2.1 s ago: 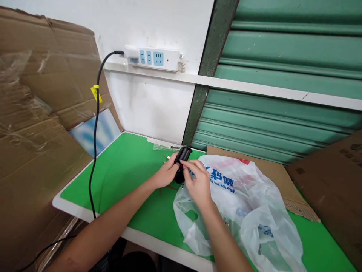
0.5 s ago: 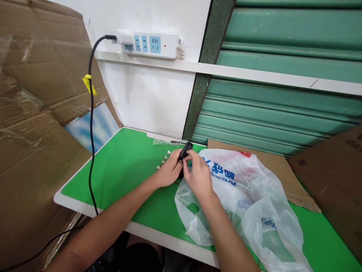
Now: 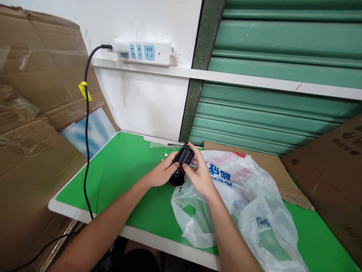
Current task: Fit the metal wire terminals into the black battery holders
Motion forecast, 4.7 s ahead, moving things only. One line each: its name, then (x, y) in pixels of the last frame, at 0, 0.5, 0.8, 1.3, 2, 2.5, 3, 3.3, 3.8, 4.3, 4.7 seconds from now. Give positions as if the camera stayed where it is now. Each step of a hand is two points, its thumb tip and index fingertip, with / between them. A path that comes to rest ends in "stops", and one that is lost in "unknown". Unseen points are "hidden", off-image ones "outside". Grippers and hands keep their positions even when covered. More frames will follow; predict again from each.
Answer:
black battery holder: (182, 163) (182, 163) (182, 163) (176, 159) (155, 145) (156, 146) (158, 148) (168, 155) (171, 159) (175, 163) (175, 163)
red wire with metal terminal: hidden hidden hidden hidden hidden (167, 165) (169, 164) (185, 152) (186, 158) (180, 162) (181, 164)
left hand: (179, 162)/(186, 153) (180, 162)/(185, 153) (179, 162)/(185, 153) (172, 155)/(176, 148) (152, 141)/(158, 140) (154, 141)/(158, 142) (156, 143)/(160, 144) (166, 152)/(171, 146) (174, 154)/(176, 149) (178, 157)/(180, 154) (176, 158)/(180, 156)
right hand: (184, 164)/(187, 143) (182, 166)/(185, 147) (181, 165)/(184, 148) (183, 160)/(190, 146) (177, 171)/(170, 165) (169, 170)/(167, 167) (168, 166)/(167, 168) (186, 157)/(187, 156) (185, 158)/(186, 158) (183, 160)/(180, 159) (186, 158)/(184, 159)

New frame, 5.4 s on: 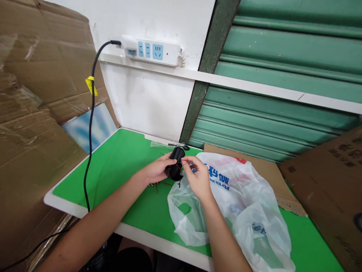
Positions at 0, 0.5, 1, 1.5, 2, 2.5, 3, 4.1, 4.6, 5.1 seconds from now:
right hand: (184, 161)/(180, 161) (184, 162)/(180, 161) (184, 161)/(182, 160) (183, 162)/(181, 164) (183, 162)/(180, 164) (181, 164)/(176, 164) (183, 165)/(182, 153) (178, 168)/(183, 154) stops

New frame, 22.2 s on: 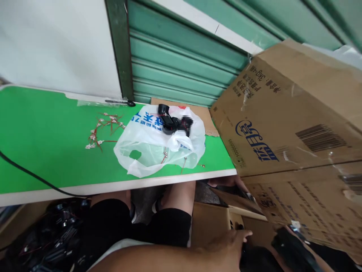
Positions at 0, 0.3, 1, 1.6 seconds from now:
black battery holder with round end: (257, 258) (233, 203) (142, 132) (130, 130)
bunch of black battery holders: hidden (256, 183) (149, 119) (148, 121)
left hand: outside/(250, 230) (245, 221)/(239, 192) (140, 125)/(137, 121) (138, 144)/(135, 129)

